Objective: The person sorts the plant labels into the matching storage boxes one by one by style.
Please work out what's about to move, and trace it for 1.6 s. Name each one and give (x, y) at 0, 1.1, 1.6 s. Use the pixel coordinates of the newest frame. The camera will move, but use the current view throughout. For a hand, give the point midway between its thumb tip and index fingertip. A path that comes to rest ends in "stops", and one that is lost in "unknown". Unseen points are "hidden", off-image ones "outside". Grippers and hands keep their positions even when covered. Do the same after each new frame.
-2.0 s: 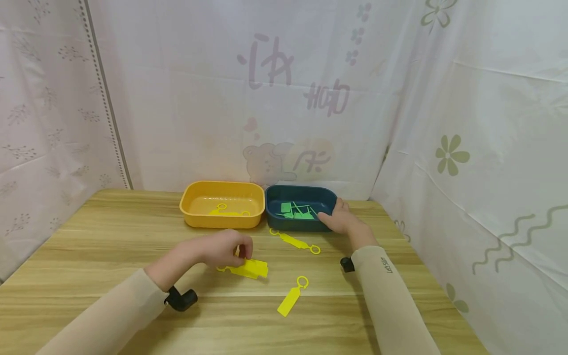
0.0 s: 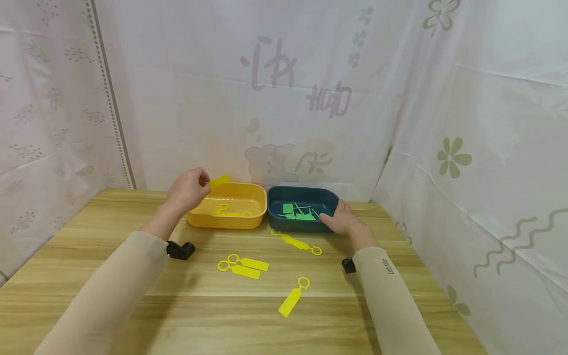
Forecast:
yellow plant label with ring: (217, 182) (223, 206) hidden
left hand: (218, 184) (234, 197) (257, 226)

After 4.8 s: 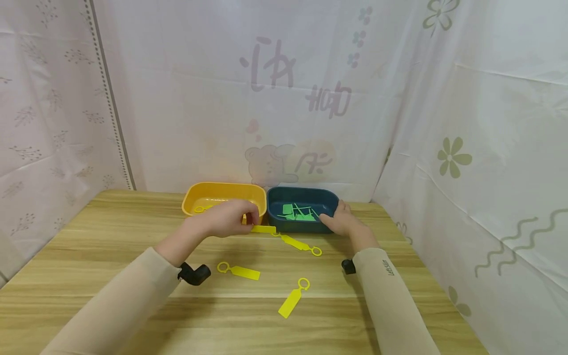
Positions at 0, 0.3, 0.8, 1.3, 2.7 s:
yellow plant label with ring: (260, 229) (258, 215) (249, 198) (238, 191) hidden
left hand: (263, 229) (260, 216) (251, 200) (241, 194) (245, 210)

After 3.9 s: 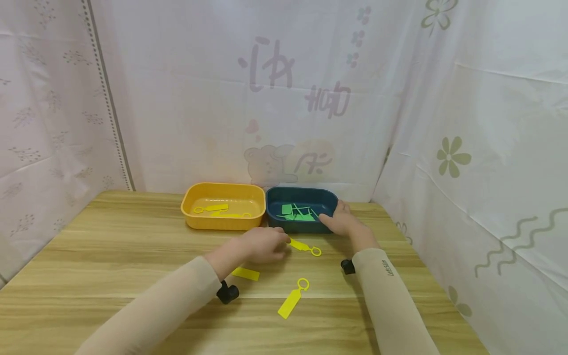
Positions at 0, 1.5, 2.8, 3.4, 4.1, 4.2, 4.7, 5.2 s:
yellow plant label with ring: (292, 242) (277, 258) (277, 236) (264, 193) hidden hidden hidden hidden
left hand: (298, 249) (281, 259) (279, 235) (264, 196) (243, 184) (243, 186) (247, 193) (265, 208)

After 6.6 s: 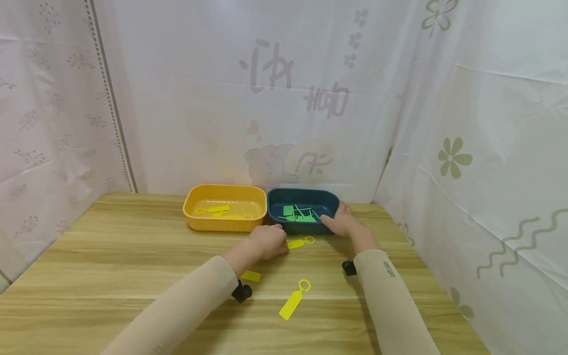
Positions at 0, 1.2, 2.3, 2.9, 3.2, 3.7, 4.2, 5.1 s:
yellow plant label with ring: (297, 244) (295, 263) (288, 232) (261, 190) (249, 184) (233, 216) stops
left hand: (294, 248) (293, 255) (281, 231) (255, 196) (244, 191) (231, 192) (233, 197) (273, 231)

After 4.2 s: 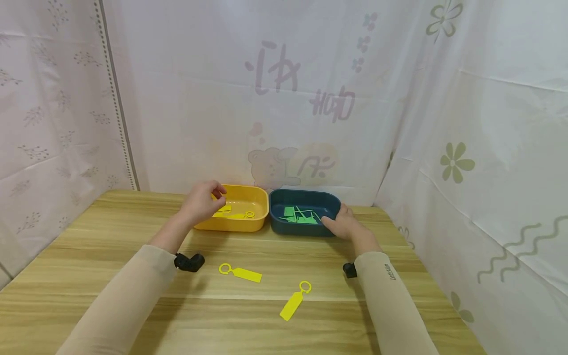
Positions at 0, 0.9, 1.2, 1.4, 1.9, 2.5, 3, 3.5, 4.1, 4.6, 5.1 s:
yellow plant label with ring: (294, 303) (294, 303) (294, 303) (294, 303) (294, 302) (296, 299) (294, 299) (295, 300) (294, 300) (294, 300) (300, 283)
left hand: (235, 197) (275, 232) (289, 255) (296, 272) (303, 305) (301, 303) (299, 301) (297, 302) (295, 301) (294, 297) (298, 279)

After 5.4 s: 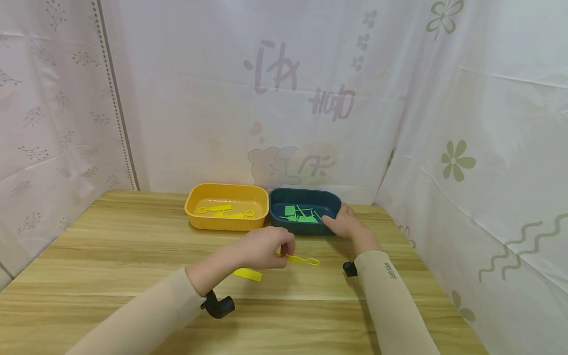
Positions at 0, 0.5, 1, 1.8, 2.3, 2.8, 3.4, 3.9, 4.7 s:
yellow plant label with ring: (298, 259) (284, 221) (258, 189) (234, 205) (221, 214) stops
left hand: (297, 260) (282, 224) (260, 195) (231, 188) (231, 192) (243, 209) (255, 248) (255, 270) (252, 273)

